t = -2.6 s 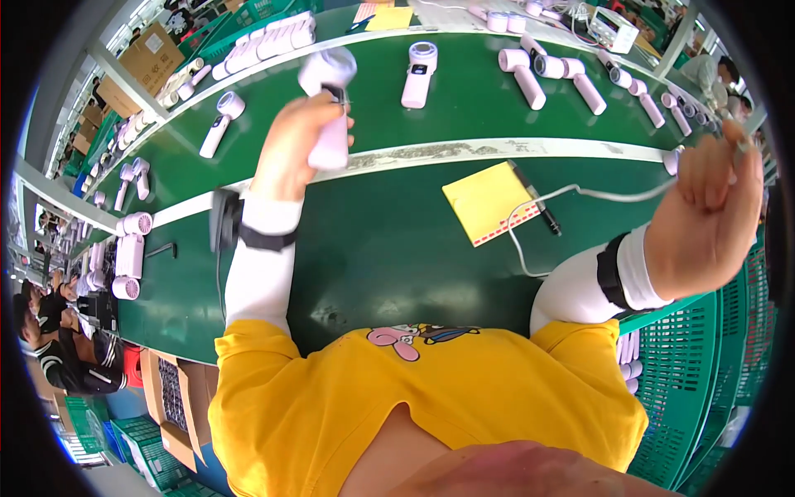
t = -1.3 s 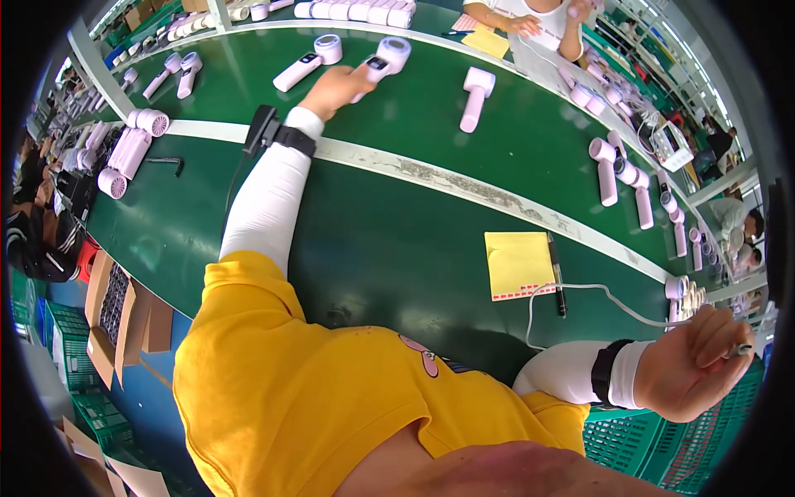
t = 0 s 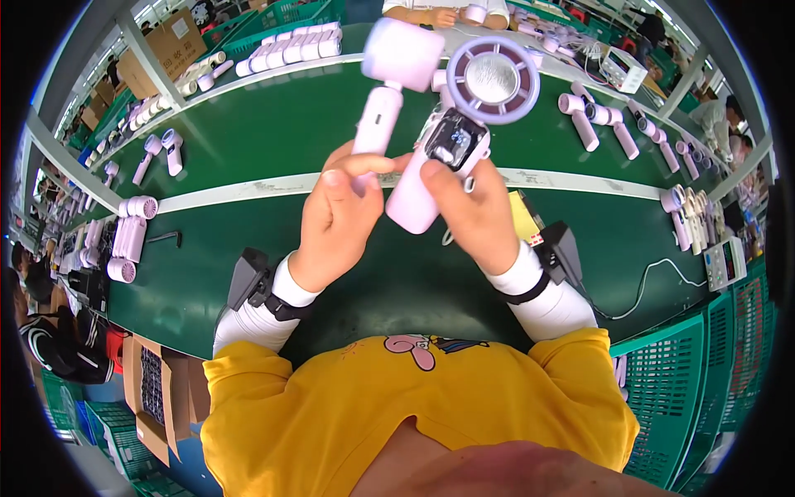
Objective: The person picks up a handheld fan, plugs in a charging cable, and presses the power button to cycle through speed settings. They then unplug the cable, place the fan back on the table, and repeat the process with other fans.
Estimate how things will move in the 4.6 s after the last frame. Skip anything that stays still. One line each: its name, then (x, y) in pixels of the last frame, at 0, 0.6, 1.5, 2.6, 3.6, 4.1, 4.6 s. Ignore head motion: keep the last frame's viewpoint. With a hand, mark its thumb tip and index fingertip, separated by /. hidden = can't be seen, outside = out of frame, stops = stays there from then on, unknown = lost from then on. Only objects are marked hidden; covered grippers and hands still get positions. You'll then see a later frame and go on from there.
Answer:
lilac handheld fan: (450, 147) (447, 153) (456, 145) (450, 142) (431, 146) (431, 145) (438, 144)
lilac handheld fan: (383, 109) (375, 143) (325, 159) (181, 240) (143, 280) stops
white charging cable: (448, 236) (440, 254) (442, 263) (396, 257) (387, 246) stops
black L-shaped hex key: (164, 236) (164, 236) (164, 236) (164, 236) (164, 236) (172, 235) (234, 218)
left hand: (376, 187)/(380, 167) (338, 188)/(373, 146) (343, 197)/(334, 121) (169, 242)/(179, 233) (107, 234)/(104, 234) (164, 232)/(163, 226) (173, 232)/(160, 230)
right hand: (429, 166)/(412, 160) (454, 144)/(415, 154) (442, 152)/(415, 142) (416, 148)/(394, 142) (397, 149)/(386, 154) (400, 147)/(388, 152) (404, 147)/(390, 153)

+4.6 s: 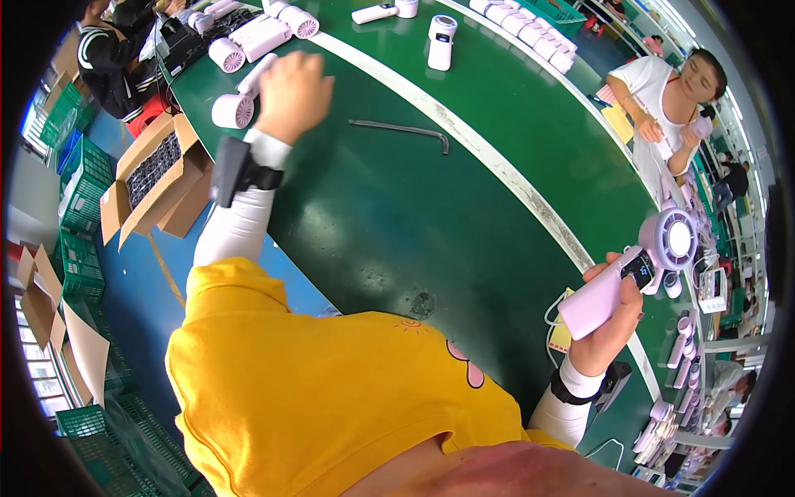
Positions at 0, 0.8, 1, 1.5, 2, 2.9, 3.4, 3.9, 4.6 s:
lilac handheld fan: (627, 276) (594, 261) (589, 259) (590, 258) (617, 260) (661, 304) (658, 301) (660, 301) (532, 254)
lilac handheld fan: (245, 92) (245, 45) (256, 52) (269, 44) stops
lilac handheld fan: (441, 42) (441, 42) (441, 42) (491, 58) (671, 168) (665, 286) (667, 277) (668, 278) (512, 234)
white charging cable: (549, 319) (531, 308) hidden hidden hidden (605, 380) (607, 376) (608, 378) (528, 325)
left hand: (326, 78)/(314, 63) (254, 54)/(247, 47) (305, 40)/(293, 33) (470, 65)/(453, 57) (592, 137)/(591, 106) (604, 296)/(657, 256) (606, 294)/(645, 248) (608, 299)/(647, 257) (501, 234)/(497, 219)
right hand: (634, 279)/(610, 256) (597, 262)/(582, 248) (594, 256)/(574, 244) (583, 264)/(573, 239) (614, 262)/(599, 238) (642, 310)/(648, 277) (642, 307)/(644, 274) (642, 306)/(646, 275) (536, 252)/(521, 255)

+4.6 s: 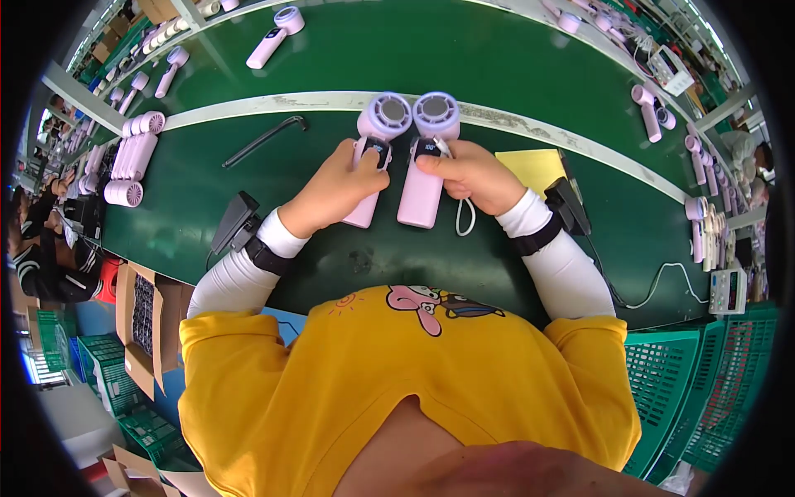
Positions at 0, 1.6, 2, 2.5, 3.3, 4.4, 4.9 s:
white charging cable: (465, 226) (481, 177) stops
black L-shaped hex key: (266, 138) (407, 31) outside (154, 37) hidden hidden hidden
left hand: (383, 164)/(379, 153) (351, 75)/(353, 71) (209, 55)/(228, 73) (190, 103)/(203, 98) (201, 139)/(202, 143) (215, 159)/(216, 158) (214, 161)/(216, 159)
right hand: (426, 155)/(422, 167) (521, 8)/(485, 3) outside (146, 86)/(168, 90) unknown

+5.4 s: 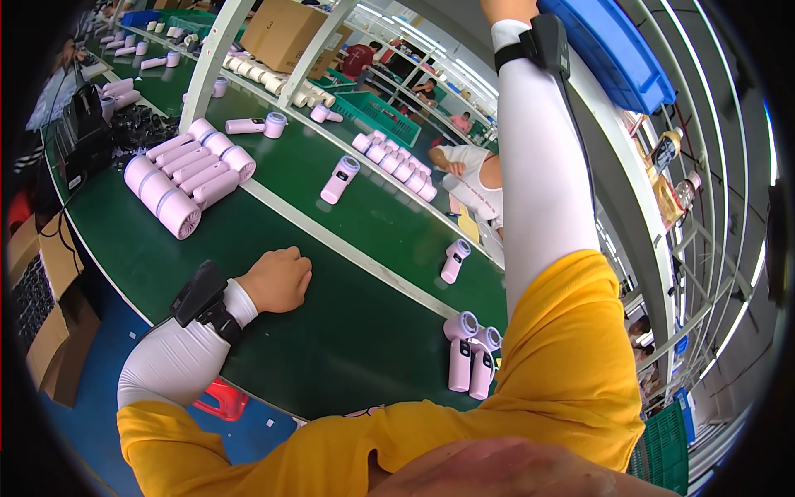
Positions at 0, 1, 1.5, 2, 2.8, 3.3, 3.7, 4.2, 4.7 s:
lilac handheld fan: (339, 180) (339, 180) (339, 180) (339, 180) (373, 203) (550, 276) (586, 305) (580, 306) (582, 310)
lilac handheld fan: (455, 261) (455, 261) (455, 261) (455, 261) (475, 277) (549, 287) (556, 309) (556, 314) (555, 317)
right hand: outside outside (494, 94)/(486, 79) (526, 330)/(518, 332) (462, 282)/(465, 287) (550, 297)/(538, 292) (573, 318)/(570, 302) (565, 322)/(562, 308) (563, 327)/(561, 307)

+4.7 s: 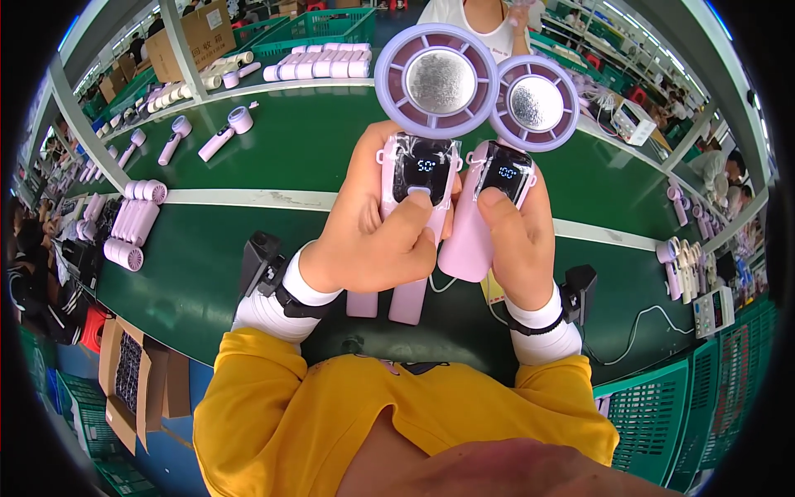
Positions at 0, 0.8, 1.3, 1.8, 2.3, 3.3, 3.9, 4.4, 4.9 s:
lilac handheld fan: (422, 164) (422, 168) (360, 190) (330, 240) (331, 253) stops
lilac handheld fan: (506, 171) (537, 169) (554, 168) (619, 182) (412, 208) (301, 208) (284, 204) (276, 201) (285, 204)
white charging cable: (442, 287) (442, 287) (442, 287) (442, 287) (452, 278) (471, 259) (460, 268) stops
left hand: (426, 228)/(434, 152) (422, 230)/(431, 169) (362, 208)/(368, 176) (336, 239)/(327, 237) (416, 264)/(420, 241) (311, 226)/(308, 208) (299, 223)/(295, 206) (291, 217)/(288, 201) (298, 222)/(293, 201)

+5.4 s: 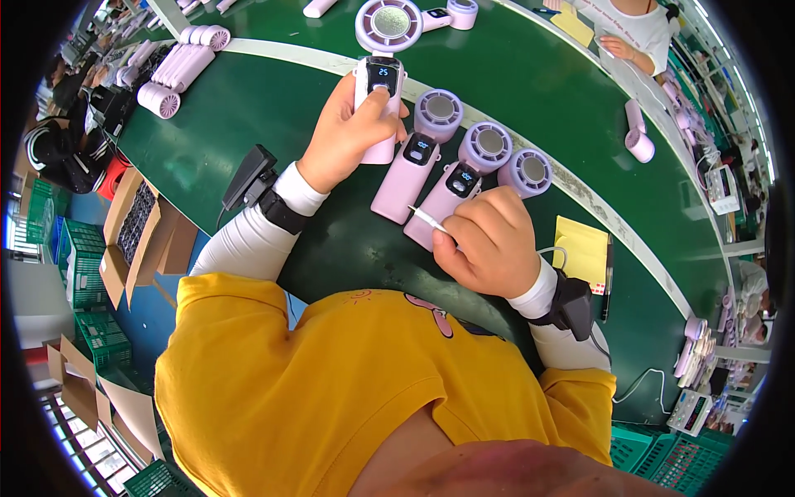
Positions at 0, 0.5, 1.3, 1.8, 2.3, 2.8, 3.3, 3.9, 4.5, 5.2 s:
lilac handheld fan: (380, 81) (376, 78) (311, 61) (269, 69) (241, 60) (200, 71) (193, 106) (181, 69) (184, 76) (181, 80)
white charging cable: (555, 250) (554, 250) (543, 259) (534, 264) (532, 269) (531, 274) (530, 276) (533, 274) stops
left hand: (392, 108)/(393, 88) (383, 101)/(380, 90) (309, 70)/(323, 60) (273, 69)/(287, 58) (235, 78)/(225, 64) (202, 84)/(192, 74) (240, 49)/(235, 36) (178, 65)/(162, 73) (198, 77)/(183, 70) (321, 69)/(312, 49)
right hand: (448, 232)/(453, 227) (441, 235)/(446, 229) (422, 278)/(432, 274) (407, 289)/(419, 288) (408, 292)/(421, 293) (407, 283)/(415, 278) (410, 284)/(420, 288) (418, 273)/(426, 278) (422, 265)/(429, 273) (428, 274)/(436, 274)

